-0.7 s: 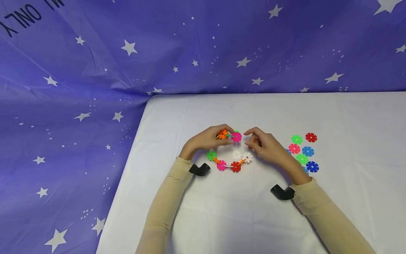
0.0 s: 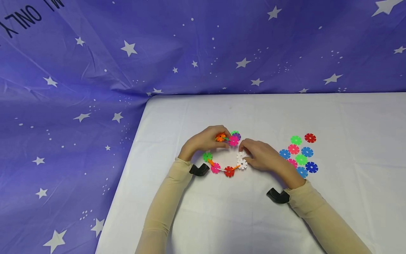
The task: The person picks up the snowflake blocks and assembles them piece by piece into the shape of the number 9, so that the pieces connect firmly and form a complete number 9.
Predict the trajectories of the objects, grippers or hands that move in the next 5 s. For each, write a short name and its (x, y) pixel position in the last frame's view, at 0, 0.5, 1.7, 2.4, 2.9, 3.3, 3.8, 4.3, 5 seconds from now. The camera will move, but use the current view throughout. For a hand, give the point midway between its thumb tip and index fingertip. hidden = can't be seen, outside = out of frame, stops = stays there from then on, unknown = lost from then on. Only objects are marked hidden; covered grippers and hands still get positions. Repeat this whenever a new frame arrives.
pink snowflake block: (233, 141) (237, 141) (238, 139) (239, 140) (238, 139) (231, 139) (226, 137) (227, 134) (228, 134)
white snowflake block: (242, 155) (247, 141) (245, 143) (245, 144) (244, 141) (237, 146) (232, 142) (234, 137) (235, 137)
left hand: (229, 144) (236, 142) (236, 141) (238, 142) (237, 142) (230, 142) (226, 138) (228, 134) (231, 136)
right hand: (242, 155) (247, 141) (243, 146) (244, 147) (242, 144) (245, 141) (237, 139) (247, 138) (244, 136)

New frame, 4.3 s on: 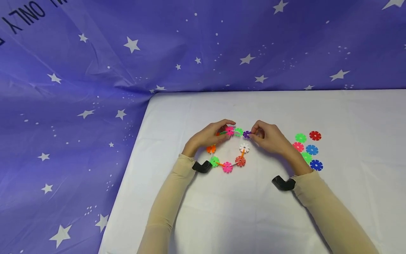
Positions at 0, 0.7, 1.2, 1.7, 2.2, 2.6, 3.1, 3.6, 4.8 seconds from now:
pink snowflake block: (230, 131) (231, 131) (231, 131) (230, 130) (230, 130) (232, 131) (230, 131) (222, 133) hidden
white snowflake block: (237, 135) (238, 134) (239, 134) (238, 132) (238, 132) (235, 133) (232, 135) (229, 136) hidden
purple snowflake block: (247, 135) (247, 135) (248, 134) (247, 133) (247, 133) (247, 133) (244, 135) (235, 138) (235, 132)
right hand: (251, 136) (248, 134) (247, 132) (248, 131) (247, 131) (246, 132) (247, 130) (238, 132) (243, 134)

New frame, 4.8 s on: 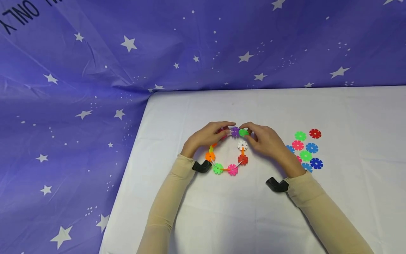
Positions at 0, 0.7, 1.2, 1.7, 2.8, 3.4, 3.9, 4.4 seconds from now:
multicolored snowflake block assembly: (226, 151) (230, 153) (233, 153) (231, 153) (234, 153) (236, 154) (236, 154) (237, 150)
pink snowflake block: hidden hidden hidden hidden (217, 145) (219, 146) (221, 146) (224, 135)
purple snowflake block: (235, 131) (236, 134) (237, 133) (231, 131) hidden (225, 133) (230, 134) (237, 133)
green snowflake block: (244, 132) (244, 135) (244, 134) (238, 132) (233, 134) (235, 136) (238, 136) (244, 136)
left hand: (232, 129) (236, 135) (237, 135) (231, 133) (231, 136) (232, 138) (234, 137) (229, 136)
right hand: (242, 133) (242, 137) (240, 137) (241, 135) (241, 138) (241, 138) (243, 137) (250, 142)

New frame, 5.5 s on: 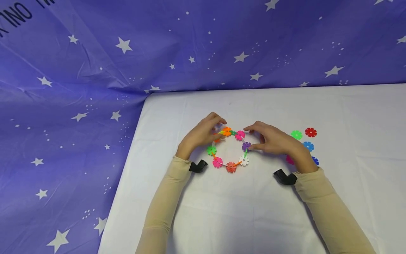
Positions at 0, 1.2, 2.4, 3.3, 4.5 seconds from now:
multicolored snowflake block assembly: (229, 149) (238, 142) (243, 149) (246, 152) (245, 156)
pink snowflake block: (240, 135) (251, 131) (261, 149) (263, 160) (260, 169)
white snowflake block: (244, 141) (254, 137) (259, 156) (258, 165) (253, 173)
purple snowflake block: (247, 147) (255, 143) (255, 162) (253, 170) (246, 175)
green snowflake block: (246, 154) (252, 150) (249, 165) (245, 169) (239, 173)
green snowflake block: (296, 135) (296, 135) (296, 135) (297, 134) (267, 137)
left hand: (224, 132) (230, 140) (237, 134) (253, 138) (258, 142)
right hand: (246, 141) (247, 138) (298, 135) (295, 135) (269, 138)

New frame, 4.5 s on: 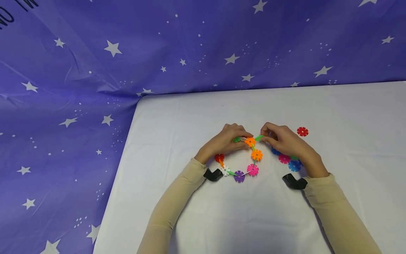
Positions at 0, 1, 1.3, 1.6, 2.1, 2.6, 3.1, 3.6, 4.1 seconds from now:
red snowflake block: (303, 131) (303, 131) (303, 131) (303, 131) (303, 131) (303, 131) (282, 130) (271, 134) (269, 135)
left hand: (251, 143) (251, 142) (251, 143) (252, 141) (251, 142) (254, 144) (258, 140) stops
right hand: (262, 139) (261, 138) (259, 138) (259, 138) (286, 126) (306, 131) (280, 129) (268, 134) (266, 135)

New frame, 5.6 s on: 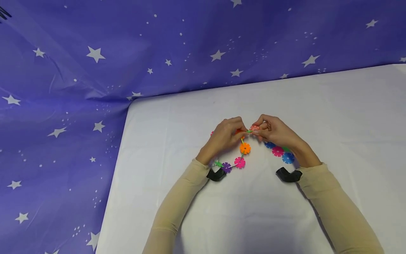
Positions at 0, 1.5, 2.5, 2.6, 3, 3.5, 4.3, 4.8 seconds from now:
green snowflake block: (249, 131) (242, 132) (245, 133) (246, 133) (247, 134) (247, 131) (239, 129) (239, 130)
red snowflake block: (255, 129) (249, 131) (253, 131) (253, 132) (254, 133) (254, 130) (246, 128) (247, 128)
coral pink snowflake block: hidden (279, 122) (261, 127) (261, 128) (261, 128) (261, 125) (253, 124) (253, 125)
right hand: (253, 130) (279, 125) (260, 131) (261, 131) (261, 131) (260, 129) (291, 138) (292, 136)

